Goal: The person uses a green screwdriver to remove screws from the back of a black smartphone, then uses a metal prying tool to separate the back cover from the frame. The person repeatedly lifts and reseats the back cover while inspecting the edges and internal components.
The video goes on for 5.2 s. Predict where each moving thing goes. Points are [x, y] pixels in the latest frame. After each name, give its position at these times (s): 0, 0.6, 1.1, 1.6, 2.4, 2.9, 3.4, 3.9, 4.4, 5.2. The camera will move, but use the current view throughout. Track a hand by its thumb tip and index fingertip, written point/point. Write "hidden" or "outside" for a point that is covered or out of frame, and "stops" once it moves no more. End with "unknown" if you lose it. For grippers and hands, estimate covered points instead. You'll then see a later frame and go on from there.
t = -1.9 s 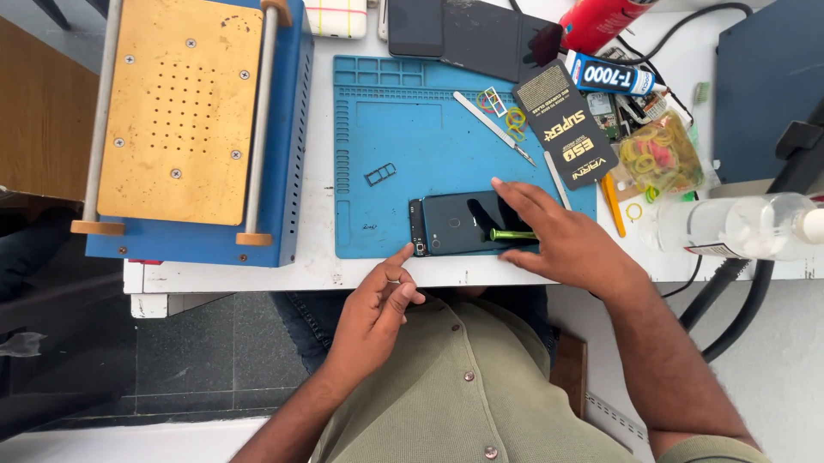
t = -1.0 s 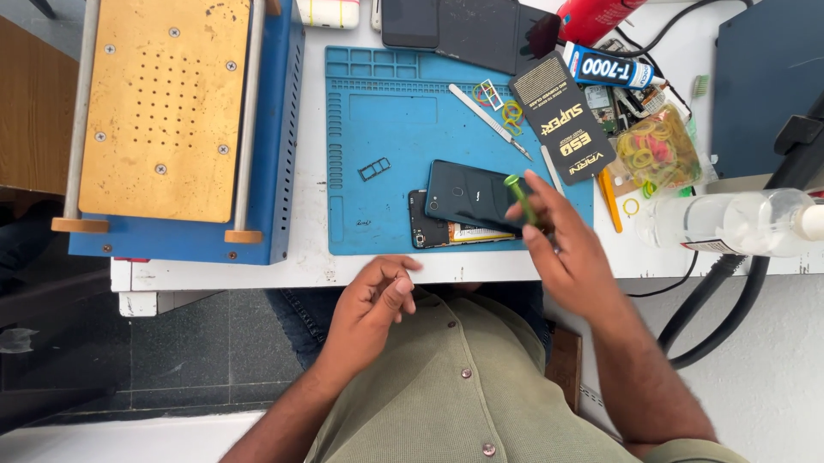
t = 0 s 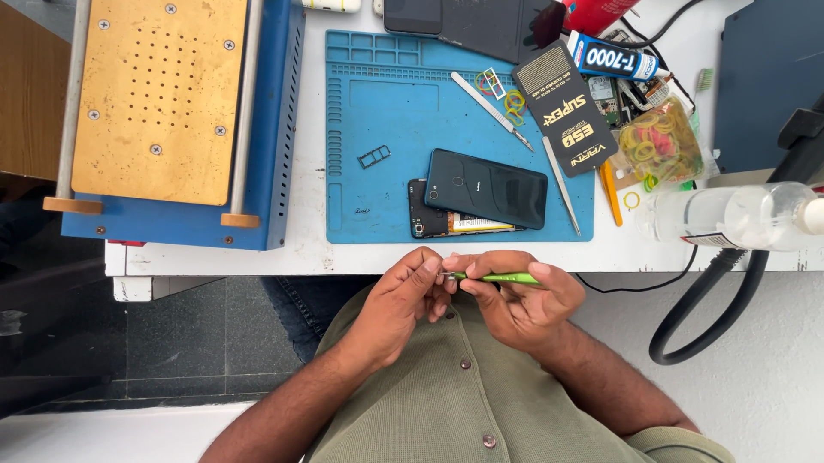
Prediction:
green screwdriver: [500, 278] [498, 279] [498, 272] [495, 273] [501, 229] [460, 225] [437, 230] [428, 223] [436, 223] [432, 217]
black smartphone body: [455, 221] [455, 221] [455, 221] [455, 221] [455, 221] [407, 209] [399, 210] [398, 213] [406, 210] [410, 204]
left hand: [428, 257]/[442, 281] [429, 259]/[442, 283] [429, 263]/[445, 286] [428, 262]/[444, 285] [414, 248]/[410, 226] [414, 246]/[393, 182] [413, 243]/[399, 185] [414, 241]/[398, 183] [413, 237]/[399, 182] [414, 232]/[401, 178]
right hand: [471, 285]/[528, 263] [473, 282]/[529, 266] [471, 283]/[529, 251] [472, 282]/[529, 255] [475, 241]/[530, 198] [442, 233]/[481, 197] [424, 235]/[429, 210] [424, 231]/[423, 198] [425, 228]/[427, 191] [432, 221]/[429, 181]

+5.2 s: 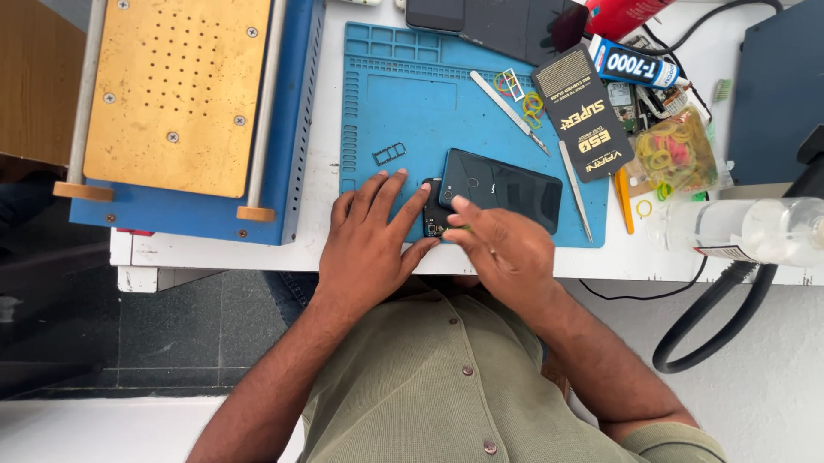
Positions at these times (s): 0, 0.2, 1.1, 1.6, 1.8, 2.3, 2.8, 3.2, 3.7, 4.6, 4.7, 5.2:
green screwdriver: [456, 229] [453, 231] [455, 232] [512, 231] [559, 225] stops
black smartphone body: [435, 215] [436, 216] [438, 222] [459, 225] [466, 224] [483, 224] [489, 227] [505, 229] stops
left hand: [434, 241]/[423, 187] [434, 242]/[423, 188] [432, 241]/[418, 188] [434, 244]/[418, 189] [435, 242]/[418, 189] [440, 243]/[424, 188] [443, 244]/[428, 189] [422, 289]/[402, 290] [329, 420]/[331, 396] [329, 422]/[342, 388] [336, 423]/[345, 393] [453, 267]/[453, 195]
right hand: [454, 232]/[456, 193] [457, 239]/[454, 207] [450, 240]/[454, 206] [500, 238]/[563, 201] [546, 228]/[624, 198] [548, 233]/[622, 203] [544, 238]/[622, 207] [548, 239]/[614, 206] [547, 240]/[607, 203] [545, 240]/[602, 202] [544, 240]/[600, 201] [546, 241]/[607, 203]

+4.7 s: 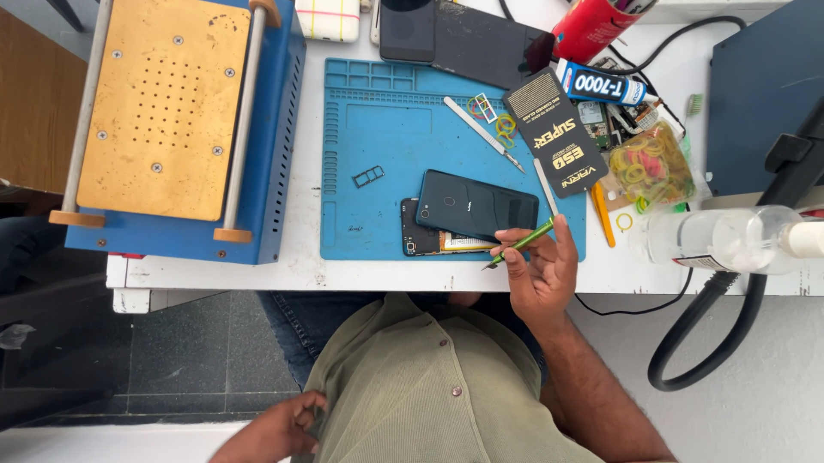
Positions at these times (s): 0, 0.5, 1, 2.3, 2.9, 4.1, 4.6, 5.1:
green screwdriver: [520, 244] [522, 243] [528, 240] [472, 165] stops
dark teal phone back cover: [476, 207] [476, 207] [473, 213] [456, 227] [452, 228] [500, 234] [491, 236] [482, 231]
black smartphone body: [448, 239] [448, 239] [448, 239] [444, 246] [442, 252] [470, 245] [455, 248] [449, 237]
left hand: [318, 445]/[328, 415] [416, 284]/[410, 213] [450, 256]/[449, 162] [427, 275]/[413, 188] [427, 262]/[398, 188] [465, 274]/[476, 230] [446, 249]/[459, 238] [389, 262]/[393, 265]
right hand: [510, 255]/[557, 215] [512, 256]/[564, 217] [516, 254]/[569, 218] [465, 270]/[454, 193] [464, 273]/[451, 191] [488, 273]/[503, 191] [484, 263]/[492, 197] [482, 260]/[489, 194]

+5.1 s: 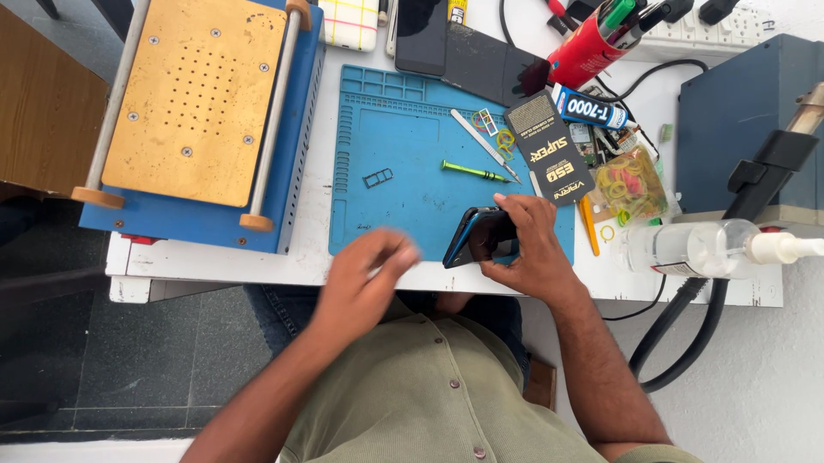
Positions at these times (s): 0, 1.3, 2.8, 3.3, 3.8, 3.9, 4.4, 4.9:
dark teal phone back cover: [479, 237] [486, 228] [463, 261] [452, 262] [435, 253] [433, 255] [446, 239] [464, 262]
black smartphone body: [463, 234] [481, 237] [465, 246] [459, 243] [450, 230] [450, 229] [447, 229] [467, 244]
left hand: [408, 254]/[408, 258] [426, 229]/[438, 216] [457, 268]/[441, 257] [455, 265]/[442, 257] [439, 260]/[437, 247] [441, 257]/[438, 247] [420, 250]/[413, 236] [436, 279]/[430, 261]
right hand: [484, 260]/[497, 197] [498, 242]/[527, 203] [489, 272]/[495, 254] [463, 261]/[469, 254] [446, 253]/[448, 247] [449, 253]/[450, 248] [469, 242]/[508, 195] [490, 263]/[548, 245]

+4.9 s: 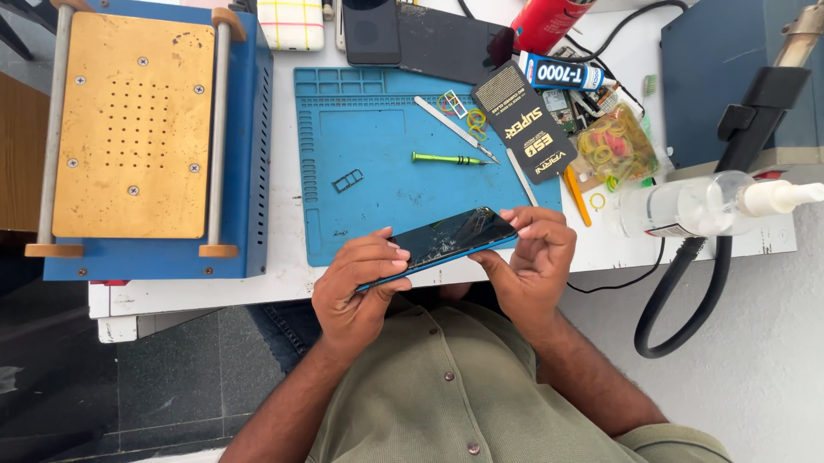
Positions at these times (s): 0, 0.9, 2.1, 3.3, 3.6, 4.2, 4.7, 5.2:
dark teal phone back cover: [440, 261] [440, 236] [456, 242] [452, 231] [432, 218] [428, 224] [429, 225] [420, 198]
black smartphone body: [440, 242] [440, 243] [450, 228] [456, 220] [432, 224] [428, 229] [429, 230] [418, 205]
left hand: [411, 283]/[403, 266] [409, 243]/[414, 209] [426, 258]/[435, 226] [422, 255]/[429, 220] [402, 226]/[402, 186] [387, 214]/[402, 194] [376, 211]/[403, 194] [386, 208]/[414, 174]
right hand: [470, 256]/[525, 231] [474, 224]/[502, 198] [490, 238]/[504, 225] [489, 238]/[503, 205] [457, 261]/[459, 178] [450, 258]/[463, 177] [451, 266]/[453, 187] [430, 260]/[460, 180]

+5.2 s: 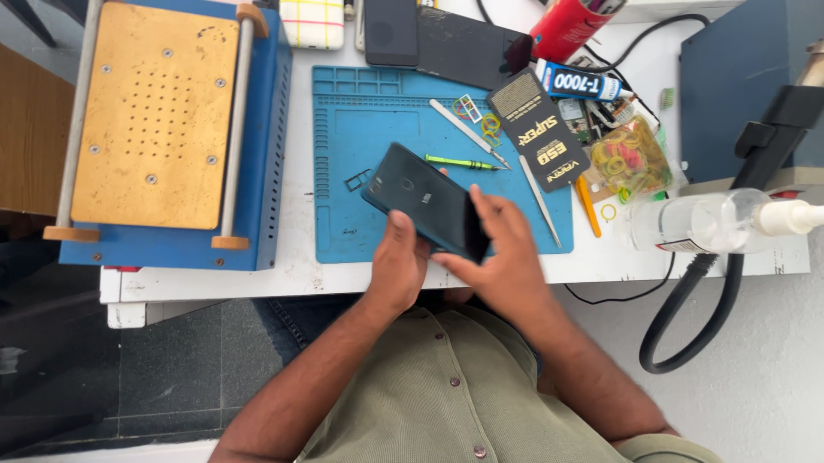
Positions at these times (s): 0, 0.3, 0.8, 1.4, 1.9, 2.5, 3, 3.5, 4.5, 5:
dark teal phone back cover: [430, 202] [425, 231] [436, 210] [400, 189] [416, 182] [425, 152] [430, 149] [429, 162] [407, 200] [419, 187]
black smartphone body: [427, 208] [412, 238] [436, 218] [396, 201] [397, 202] [405, 199] [409, 199] [410, 198] [405, 207] [416, 196]
left hand: [396, 210]/[425, 177] [396, 188]/[430, 194] [333, 159]/[421, 152] [323, 181]/[398, 136] [323, 182]/[395, 143] [334, 185]/[404, 156] [339, 183]/[412, 156] [340, 181]/[412, 154] [334, 179]/[411, 161] [365, 179]/[409, 148]
right hand: [437, 265]/[471, 186] [460, 287]/[476, 207] [506, 212]/[479, 174] [447, 257]/[442, 203] [464, 220]/[456, 185] [491, 182]/[482, 157] [490, 168]/[495, 156] [463, 191]/[476, 184] [438, 265]/[444, 206] [461, 242]/[454, 198]

